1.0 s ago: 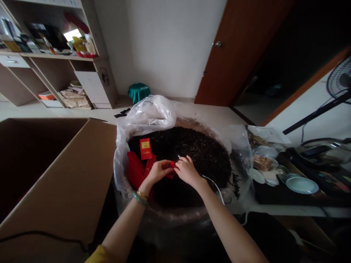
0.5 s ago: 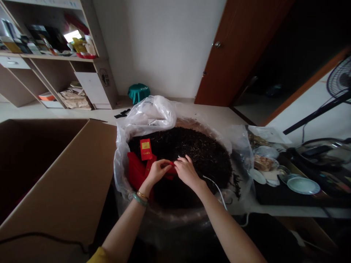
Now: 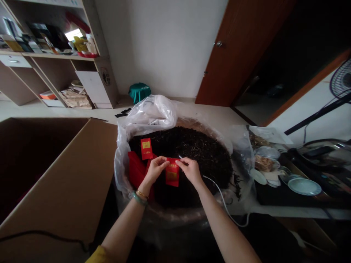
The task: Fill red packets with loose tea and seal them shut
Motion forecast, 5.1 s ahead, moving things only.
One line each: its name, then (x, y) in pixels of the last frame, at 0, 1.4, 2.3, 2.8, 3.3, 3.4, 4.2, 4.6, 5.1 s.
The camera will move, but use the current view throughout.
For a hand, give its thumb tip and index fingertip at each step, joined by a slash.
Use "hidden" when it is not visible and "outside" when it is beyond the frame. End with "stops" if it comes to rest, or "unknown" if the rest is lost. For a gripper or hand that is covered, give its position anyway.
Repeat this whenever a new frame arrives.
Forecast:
red tea packet with gold label: (173, 172) (174, 166) (169, 175) (169, 183) (169, 178) (170, 177) (170, 170) (168, 170) (166, 178)
left hand: (170, 162)/(168, 162) (178, 179)/(175, 172) (177, 180)/(175, 173) (176, 191)/(178, 177) (177, 184)/(176, 171) (177, 182)/(176, 170) (177, 175)/(175, 166) (177, 172)/(174, 166) (172, 161)/(171, 166)
right hand: (176, 161)/(176, 164) (178, 161)/(178, 159) (176, 163)/(175, 163) (182, 180)/(175, 180) (181, 170)/(177, 170) (181, 168)/(178, 167) (179, 150)/(177, 148) (173, 166)/(174, 168) (172, 175)/(178, 178)

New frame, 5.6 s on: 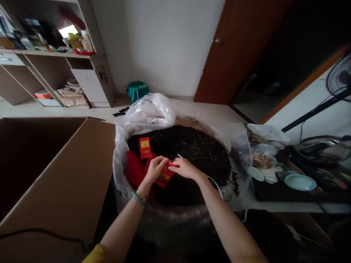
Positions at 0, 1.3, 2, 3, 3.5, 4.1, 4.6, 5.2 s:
red tea packet with gold label: (165, 175) (166, 168) (169, 173) (170, 177) (167, 174) (166, 175) (159, 137) (137, 140)
black handheld heat sealer with white cord: (185, 161) (186, 164) (181, 162) (178, 162) (182, 158) hidden hidden (193, 164)
left hand: (168, 158)/(168, 164) (172, 166)/(173, 164) (175, 173)/(175, 170) (176, 176)/(176, 172) (172, 165)/(171, 161) (167, 158)/(167, 164) (167, 161)/(167, 161) (150, 159)/(149, 155)
right hand: (169, 168)/(173, 173) (183, 167)/(182, 155) (176, 169)/(172, 158) (176, 167)/(172, 161) (179, 164)/(177, 153) (169, 161)/(170, 163) (170, 139)/(170, 135) (151, 166)/(152, 151)

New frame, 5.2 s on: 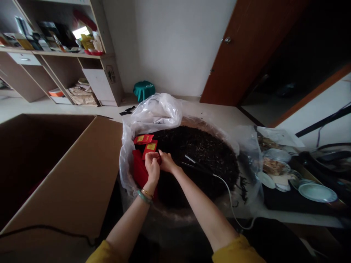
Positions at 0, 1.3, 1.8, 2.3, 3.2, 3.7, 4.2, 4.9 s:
red tea packet with gold label: hidden (176, 167) (171, 159) (180, 169) (182, 166) (183, 169) (179, 168) (179, 168)
left hand: (155, 159)/(155, 155) (176, 163)/(177, 165) (171, 158)/(169, 155) (178, 166)/(180, 165) (178, 165)/(180, 164) (178, 165)/(179, 162) (170, 163)/(175, 156) (176, 174)/(179, 160)
right hand: (156, 166)/(157, 150) (183, 163)/(182, 153) (175, 167)/(178, 156) (186, 162)/(184, 154) (183, 164)/(184, 171) (182, 168)/(178, 170) (180, 167)/(173, 165) (180, 163)/(174, 165)

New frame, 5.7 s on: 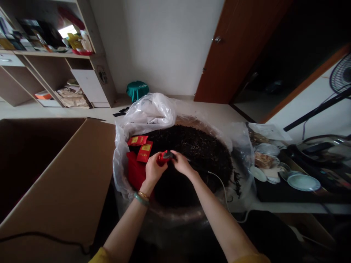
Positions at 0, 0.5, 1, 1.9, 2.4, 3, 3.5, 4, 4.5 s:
red tea packet with gold label: (164, 158) (162, 156) (163, 156) (162, 158) (162, 160) (166, 161) (166, 159) (170, 167) (171, 168)
pinch of dark loose tea leaves: hidden hidden (177, 170) (166, 152) (163, 156) hidden hidden hidden hidden
left hand: (164, 162)/(162, 153) (163, 161)/(160, 152) (163, 161)/(160, 152) (165, 163)/(161, 152) (166, 163)/(162, 153) (167, 164)/(163, 151) (167, 165)/(165, 151) (171, 164)/(171, 154) (177, 171)/(176, 164)
right hand: (171, 158)/(169, 151) (172, 179)/(163, 167) (177, 174)/(171, 169) (169, 150)/(164, 144) (167, 159)/(164, 159) (167, 164)/(165, 158) (169, 156)/(169, 155) (172, 158)/(172, 163) (174, 163)/(173, 160)

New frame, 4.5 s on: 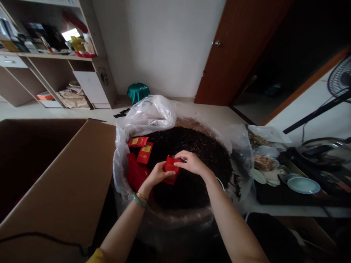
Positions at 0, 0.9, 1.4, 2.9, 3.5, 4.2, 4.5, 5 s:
red tea packet with gold label: (171, 169) (165, 173) (164, 174) (164, 169) (165, 175) (164, 176) (163, 176) (166, 174)
black handheld heat sealer with white cord: hidden hidden hidden (190, 166) (175, 162) (174, 164) (174, 164) (178, 161)
left hand: (177, 173)/(175, 165) (169, 160)/(167, 165) (168, 160)/(168, 163) (172, 164)/(170, 161) (175, 171)/(173, 169) (170, 162)/(169, 161) (170, 163)/(170, 163) (175, 168)/(172, 163)
right hand: (174, 164)/(173, 162) (169, 170)/(171, 169) (169, 167)/(172, 172) (190, 171)/(188, 160) (174, 168)/(172, 161) (173, 168)/(171, 162) (171, 169)/(170, 164) (174, 165)/(174, 158)

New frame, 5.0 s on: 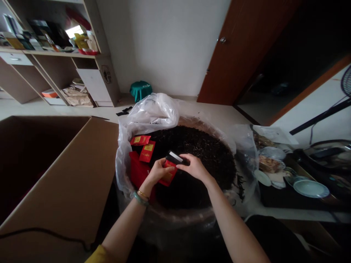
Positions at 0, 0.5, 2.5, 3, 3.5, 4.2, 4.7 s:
red tea packet with gold label: (168, 173) (168, 172) (136, 150) stops
black handheld heat sealer with white cord: (181, 161) (195, 160) (192, 165) stops
left hand: (177, 168)/(174, 162) (169, 158)/(168, 165) (157, 161)/(160, 156) (158, 161)/(161, 157) (156, 161)/(157, 156) (167, 160)/(169, 157) (168, 161)/(171, 158)
right hand: (177, 165)/(176, 158) (188, 158)/(188, 154) (147, 156)/(145, 158) unknown

